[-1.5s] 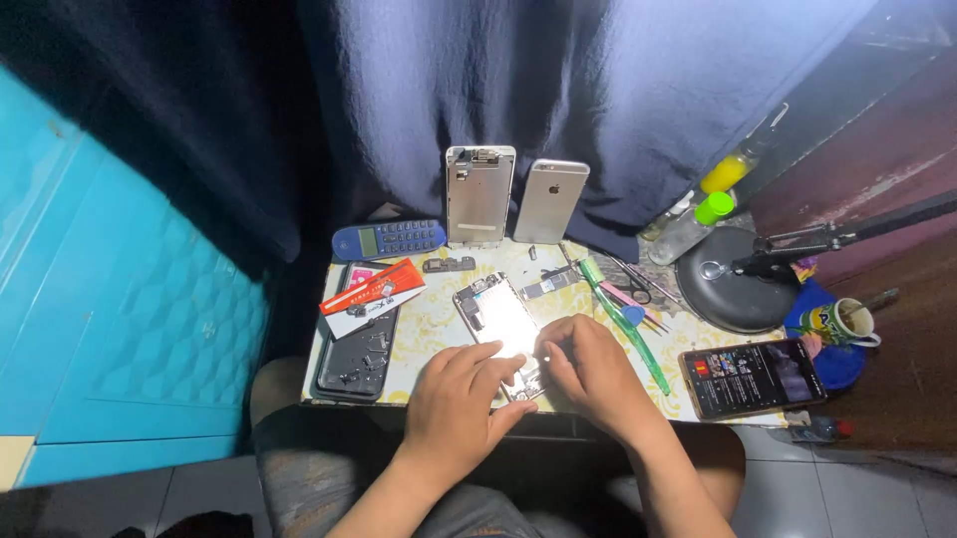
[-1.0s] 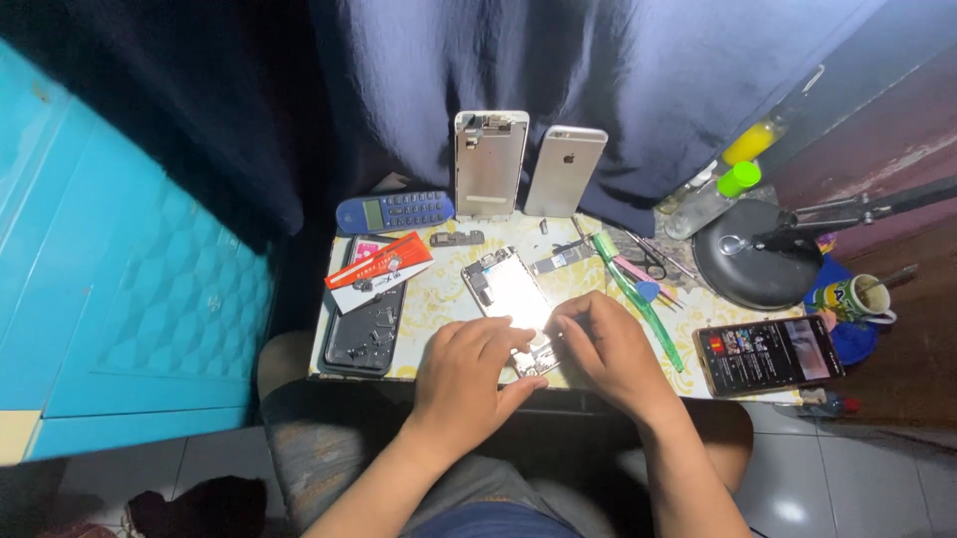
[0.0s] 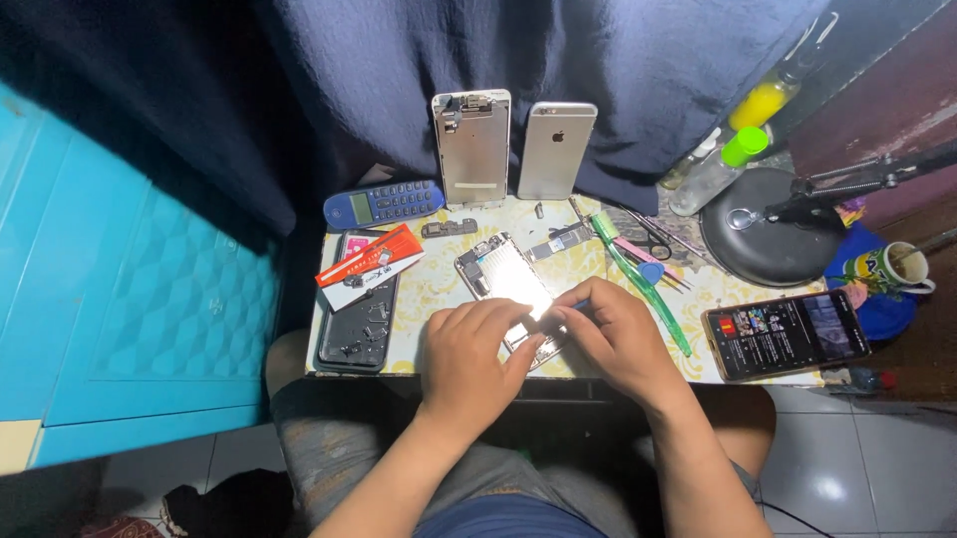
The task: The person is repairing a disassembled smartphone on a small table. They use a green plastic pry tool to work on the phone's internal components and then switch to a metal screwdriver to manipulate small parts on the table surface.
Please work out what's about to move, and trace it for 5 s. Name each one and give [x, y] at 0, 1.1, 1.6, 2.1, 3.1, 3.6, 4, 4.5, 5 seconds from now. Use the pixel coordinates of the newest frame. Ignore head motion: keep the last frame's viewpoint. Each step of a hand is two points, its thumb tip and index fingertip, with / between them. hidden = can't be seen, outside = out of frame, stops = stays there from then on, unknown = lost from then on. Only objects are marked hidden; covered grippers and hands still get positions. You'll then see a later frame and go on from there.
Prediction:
blue plastic pry stick: [580, 306] [596, 299] hidden hidden [550, 284] stops
left hand: [538, 335]/[529, 311] [519, 336]/[514, 296] [511, 335]/[504, 277] [506, 334]/[471, 254] [513, 350]/[463, 251] [517, 340]/[480, 257] [506, 313]/[449, 250] [505, 314]/[450, 254] [506, 312]/[460, 254]
right hand: [556, 309]/[557, 307] [559, 302]/[563, 300] [562, 301]/[562, 299] [567, 302]/[564, 298] [545, 314]/[528, 324] [542, 313]/[532, 326] [527, 299]/[526, 317] [529, 297]/[523, 308] [530, 300]/[529, 308]

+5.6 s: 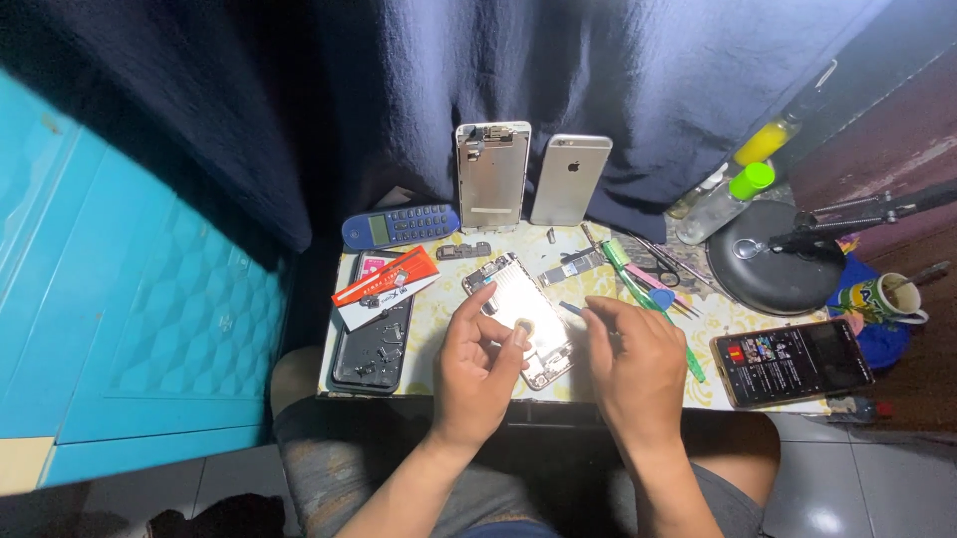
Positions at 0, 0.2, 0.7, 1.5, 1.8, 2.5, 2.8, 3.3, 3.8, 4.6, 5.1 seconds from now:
green toothbrush: [646, 299] [646, 299] [646, 299] [646, 299] [646, 299] [646, 299] [646, 299] [656, 308] [654, 312] [586, 383] [612, 303]
left hand: [520, 335]/[495, 289] [525, 337]/[503, 295] [536, 344]/[521, 307] [529, 338]/[529, 325] [529, 339]/[529, 329] [531, 337]/[529, 330] [523, 336]/[529, 325] [536, 348]/[535, 325] [534, 342]/[541, 326] [515, 329]/[491, 283] [535, 339]/[512, 292]
right hand: [593, 318]/[592, 308] [586, 326]/[581, 321] [552, 341]/[553, 350] [544, 335]/[537, 342] [548, 339]/[540, 340] [570, 325]/[568, 321] [569, 368]/[597, 341] [683, 304]/[691, 295] [674, 331]/[684, 323] [599, 412]/[596, 407] [549, 346]/[590, 356]

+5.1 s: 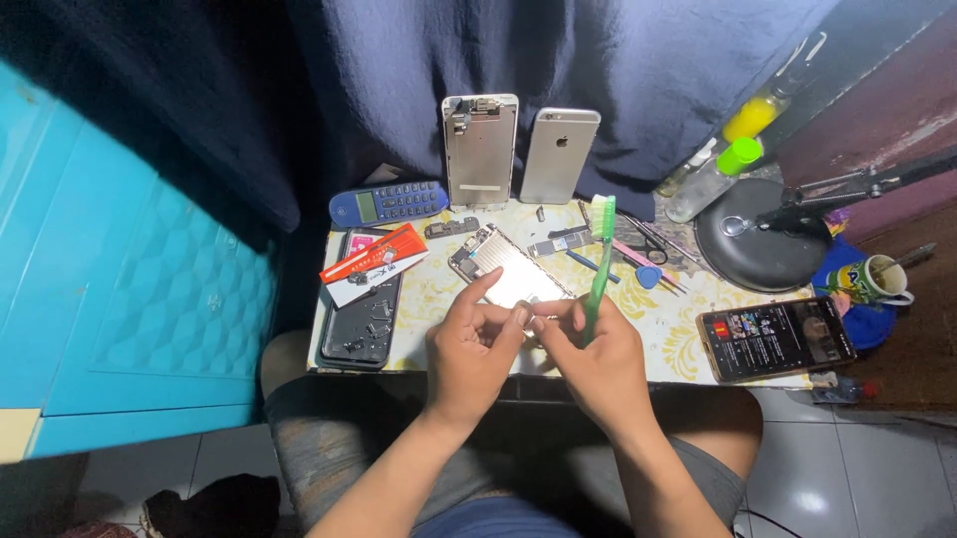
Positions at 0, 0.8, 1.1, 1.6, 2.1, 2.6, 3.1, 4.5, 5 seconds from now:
opened phone housing with exposed internals: [513, 284] [513, 284] [513, 284] [513, 284] [521, 273] [527, 260] stops
green toothbrush: [598, 281] [588, 284] [602, 281] [637, 285] [622, 273] [636, 279] stops
thin metal scalpel-like tool: hidden hidden hidden hidden hidden hidden hidden [716, 248] [672, 304]
left hand: [522, 316]/[499, 270] [530, 319]/[522, 293] [530, 318]/[517, 288] [531, 325]/[522, 291] [550, 338]/[555, 327] [541, 342]/[548, 320] [536, 341]/[543, 325] unknown
right hand: [535, 323]/[575, 333] [542, 314]/[564, 336] [549, 316]/[583, 338] [633, 301]/[662, 314] [637, 284]/[665, 280] [699, 265]/[698, 267] [702, 262]/[694, 256] [708, 260]/[707, 231] [691, 325]/[682, 313]

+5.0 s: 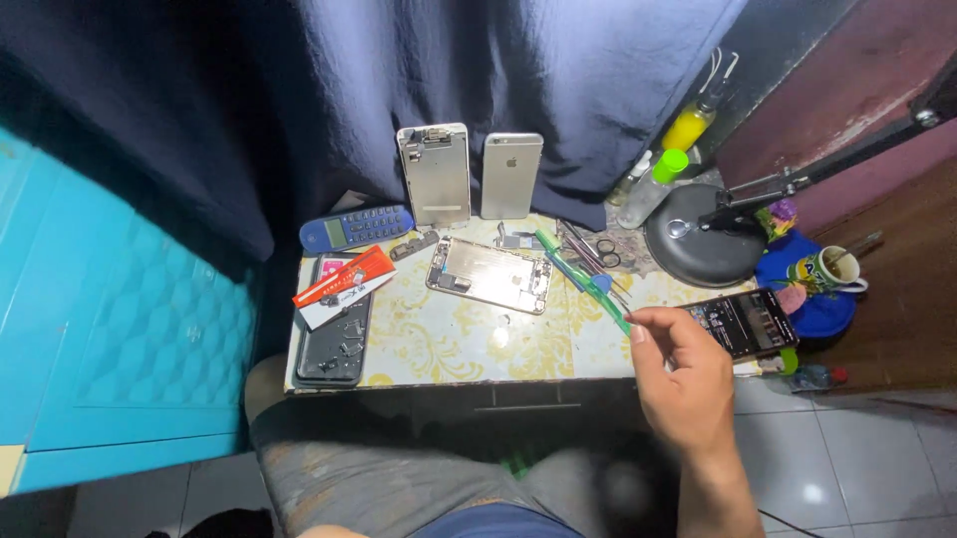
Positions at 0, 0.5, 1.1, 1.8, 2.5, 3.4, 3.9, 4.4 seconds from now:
thin metal scalpel-like tool: [624, 309] [577, 365] [521, 431] [533, 419] [595, 402] [564, 365] stops
right hand: [642, 328]/[634, 317] [628, 371]/[620, 361] [558, 434]/[552, 431] [549, 432]/[542, 412] [586, 403]/[561, 399] [544, 360]/[539, 355] [539, 361]/[534, 362] [536, 360]/[535, 364]

